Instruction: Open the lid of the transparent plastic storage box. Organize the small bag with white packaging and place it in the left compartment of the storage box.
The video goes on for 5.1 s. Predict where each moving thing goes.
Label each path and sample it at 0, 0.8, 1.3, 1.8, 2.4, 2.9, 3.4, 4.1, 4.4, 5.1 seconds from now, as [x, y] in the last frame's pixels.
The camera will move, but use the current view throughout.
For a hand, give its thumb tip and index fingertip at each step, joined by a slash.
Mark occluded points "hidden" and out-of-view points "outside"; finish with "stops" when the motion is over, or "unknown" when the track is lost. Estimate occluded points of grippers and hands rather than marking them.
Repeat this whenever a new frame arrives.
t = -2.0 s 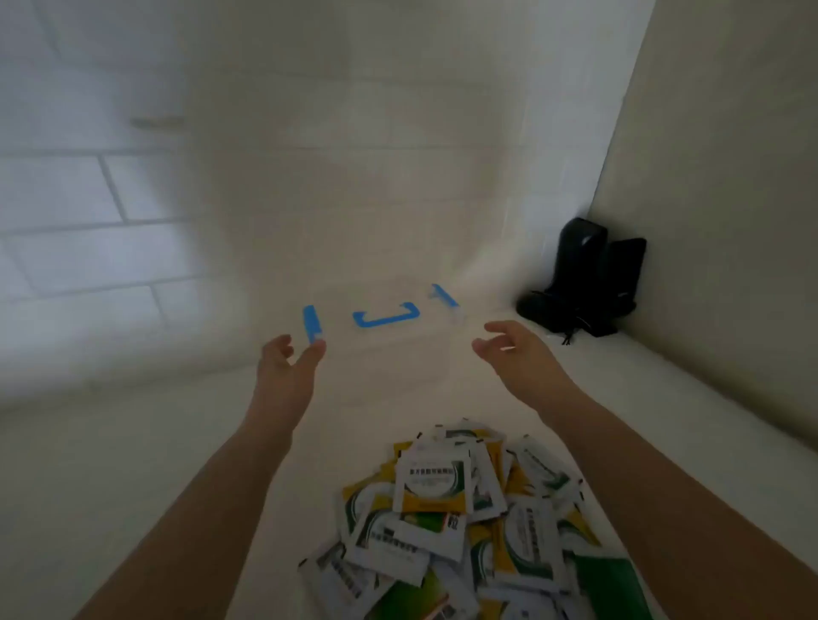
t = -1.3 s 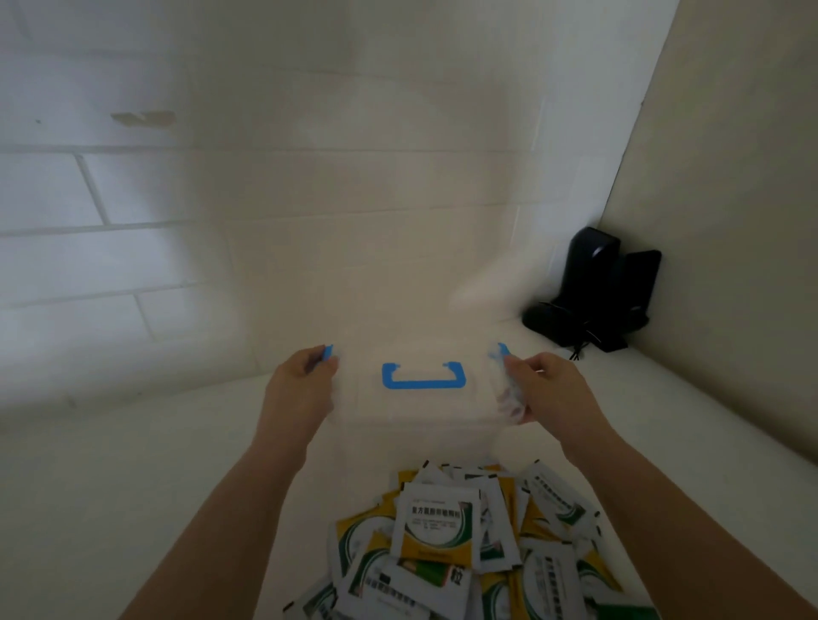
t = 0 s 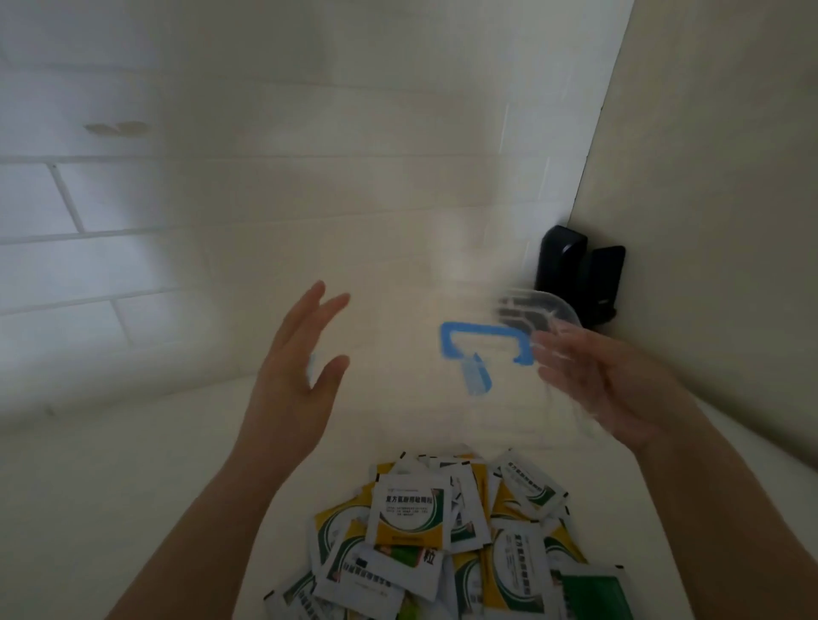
clear lid with blue handle: [488, 352] [562, 418] stops
stack of white and yellow sachets: [412, 510] [414, 511] [359, 484] [337, 498] [341, 494] [338, 489] [378, 556] [365, 505] [380, 517] [325, 478]
green sachet with white border: [406, 561] [406, 561] [403, 534] [478, 515] stops
left hand: [345, 352]/[361, 303] [398, 489]/[388, 448] [354, 482]/[344, 480] [332, 493]/[328, 439] [327, 492]/[348, 467] [322, 490]/[345, 468] [398, 523]/[398, 521] [350, 475]/[371, 478] [392, 506]/[391, 480] [321, 468]/[330, 458]
right hand: [559, 332]/[546, 321] [579, 439]/[580, 413] [435, 503]/[428, 467] [492, 499]/[485, 456] [375, 572]/[362, 525] [398, 597]/[392, 582] [380, 509]/[360, 516] [400, 505]/[407, 470] [372, 553]/[348, 481] [388, 532]/[390, 539]

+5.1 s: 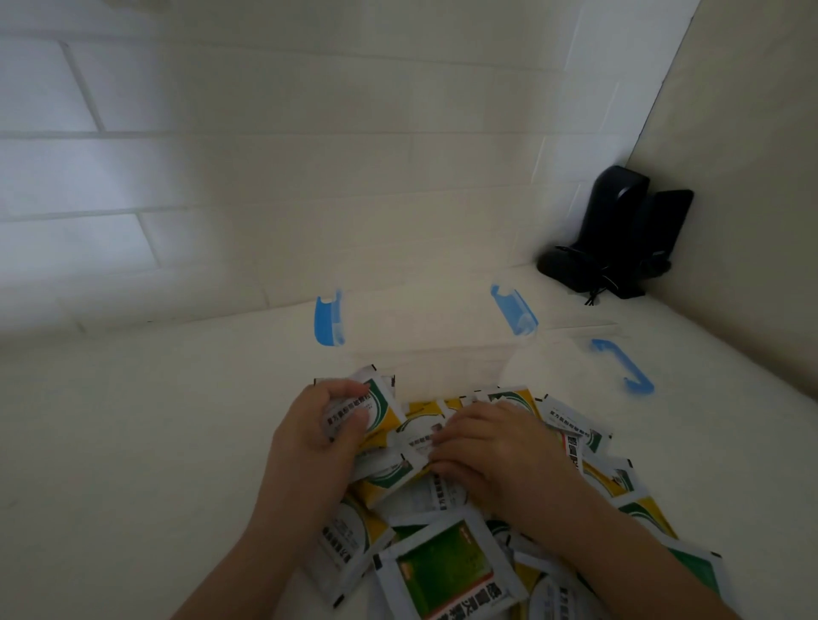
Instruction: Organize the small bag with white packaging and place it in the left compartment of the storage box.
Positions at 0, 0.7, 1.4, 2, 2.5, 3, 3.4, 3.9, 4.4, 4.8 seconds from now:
stack of white and yellow sachets: [363, 409] [408, 423] [428, 454] [386, 283] [371, 314] [364, 332] [360, 360] stops
stack of white and yellow sachets: hidden hidden hidden [355, 452] [355, 452] [355, 452] [355, 452] [360, 451] [304, 412] [345, 427]
left hand: [359, 399]/[369, 389] [392, 407]/[394, 410] [420, 430]/[427, 441] [390, 258]/[398, 263] [375, 293]/[386, 288] [352, 301]/[372, 299] [352, 279]/[376, 286] [358, 445]/[340, 405] [297, 418]/[298, 381] [338, 428]/[334, 438]
right hand: [427, 466]/[427, 473] [410, 439]/[439, 360] [409, 457]/[432, 448] [365, 298]/[396, 286] [356, 332]/[377, 307] [345, 345]/[361, 320] [370, 290]/[366, 290] [389, 472]/[391, 428] [377, 476]/[390, 438] [408, 428]/[400, 421]

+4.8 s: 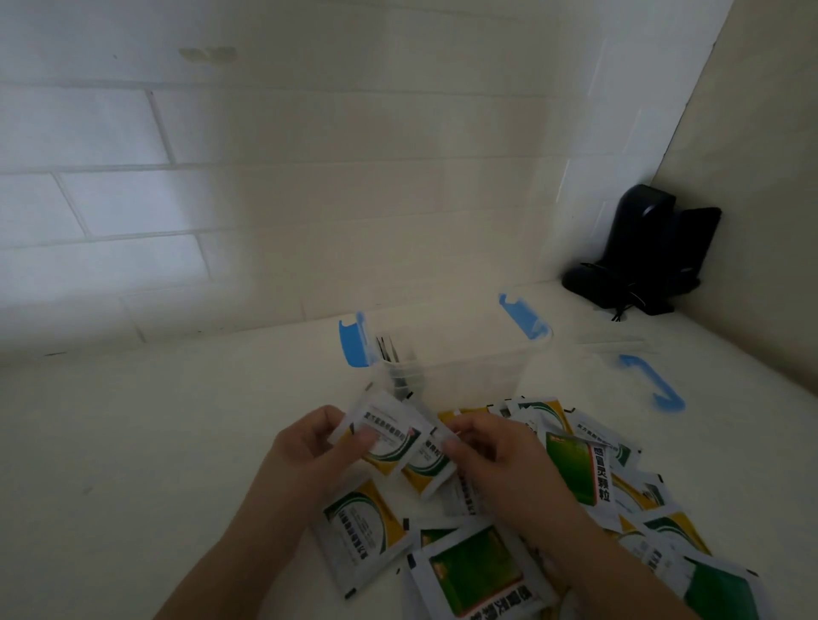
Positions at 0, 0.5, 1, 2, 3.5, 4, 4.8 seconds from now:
stack of white and yellow sachets: [382, 431] [366, 435] [340, 416] [379, 435] [372, 438] [402, 453] [452, 281]
left hand: [376, 431]/[371, 442] [354, 430]/[358, 403] [329, 418]/[337, 404] [367, 433]/[377, 412] [374, 434]/[377, 425] [405, 453]/[414, 439] [438, 298]/[445, 277]
right hand: [440, 434]/[432, 428] [403, 458]/[411, 427] [348, 569]/[354, 562] [432, 420]/[425, 396] [431, 453]/[408, 440] [400, 465]/[431, 403] [429, 298]/[451, 289]

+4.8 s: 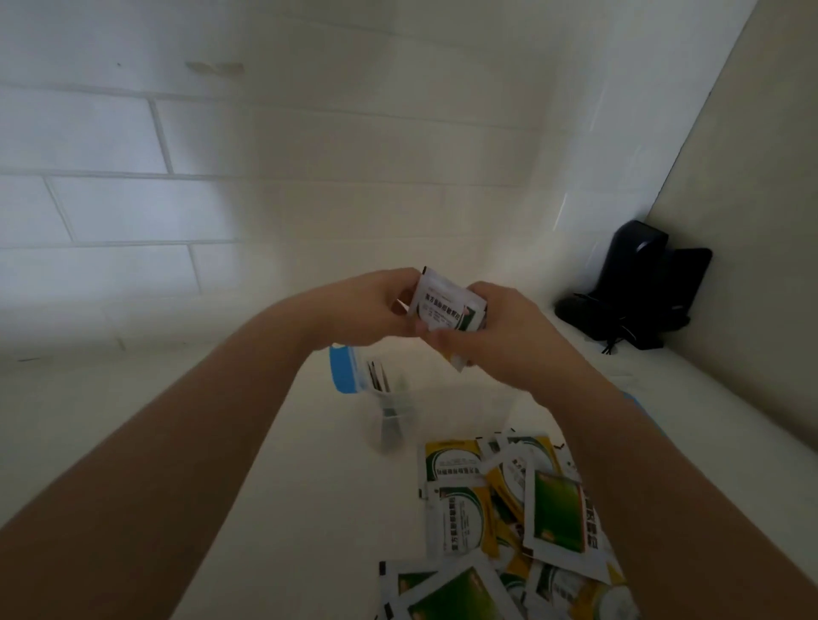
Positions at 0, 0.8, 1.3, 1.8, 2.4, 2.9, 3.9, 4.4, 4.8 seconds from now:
stack of white and yellow sachets: [447, 313] [429, 392] stops
stack of white and yellow sachets: [460, 518] [460, 518] [459, 519] [449, 480] [404, 458] [431, 467] [409, 468] [428, 477] [434, 479]
left hand: [432, 328]/[441, 306] [398, 327]/[437, 314] [446, 494]/[449, 463] [457, 504]/[449, 483] [390, 451]/[396, 434] [433, 483]/[437, 469] [378, 437]/[388, 427] [404, 451]/[416, 474] [403, 449]/[425, 456]
right hand: [424, 328]/[446, 319] [428, 331]/[428, 332] [457, 509]/[453, 454] [449, 483]/[437, 447] [450, 504]/[449, 507] [461, 470]/[458, 485] [473, 487]/[479, 507] [475, 476]/[468, 492] [473, 460]/[454, 430]

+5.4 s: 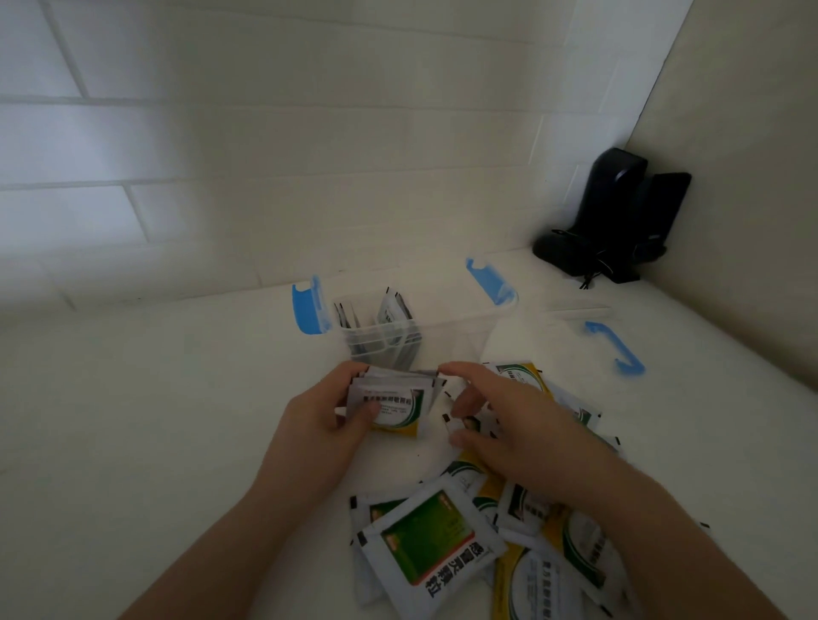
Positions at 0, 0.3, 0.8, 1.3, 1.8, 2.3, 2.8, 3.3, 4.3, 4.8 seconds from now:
stack of white and yellow sachets: [394, 401] [396, 406] [396, 408] [392, 398] [426, 394] [411, 404] [414, 413] [468, 284] [430, 324] [429, 329]
left hand: [379, 393]/[392, 379] [382, 398]/[395, 383] [384, 400]/[397, 385] [383, 398]/[393, 373] [406, 424]/[403, 387] [374, 386]/[393, 379] [411, 420]/[397, 377] [445, 264]/[452, 247] [390, 274]/[426, 271] [427, 394]/[459, 407]
right hand: [443, 426]/[428, 357] [438, 467]/[421, 426] [435, 432]/[430, 425] [465, 376]/[462, 358] [457, 391]/[464, 398] [420, 416]/[445, 389] [406, 432]/[414, 392] [452, 308]/[470, 275] [406, 291]/[418, 281] [452, 425]/[441, 407]

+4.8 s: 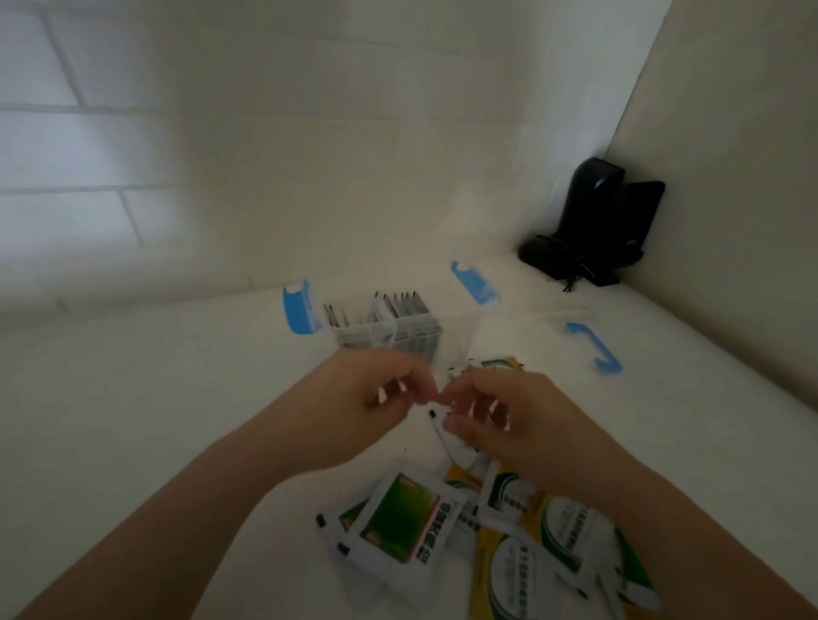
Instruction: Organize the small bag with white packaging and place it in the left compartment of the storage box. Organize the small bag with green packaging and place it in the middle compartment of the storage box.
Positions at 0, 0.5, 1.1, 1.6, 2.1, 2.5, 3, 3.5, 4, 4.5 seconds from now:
green sachet with white border: [401, 522] [430, 481] [455, 436] [437, 446] [399, 426] [406, 444] [393, 414] [349, 242] [355, 289] [355, 289]
green sachet with white border: [346, 520] [346, 520] [388, 517] [372, 478] [384, 434] [406, 464] [390, 414] [348, 241] [355, 289] [355, 289]
white and yellow sachet: hidden hidden [448, 514] [448, 514] [448, 514] [448, 514] [448, 514] [454, 514] [460, 514] [466, 514]
left hand: [412, 389]/[442, 400] [367, 424]/[373, 431] [407, 502]/[404, 467] [396, 436]/[385, 440] [390, 414]/[400, 393] [402, 454]/[392, 390] [375, 412]/[379, 389] [330, 250]/[327, 237] [337, 252]/[341, 228] [492, 468]/[482, 444]
right hand: [435, 417]/[426, 401] [434, 495]/[398, 466] [463, 445]/[441, 410] [452, 459]/[419, 429] [434, 466]/[437, 386] [416, 470]/[413, 399] [392, 421]/[396, 390] [356, 255]/[350, 227] [383, 207]/[381, 205] [512, 457]/[508, 449]

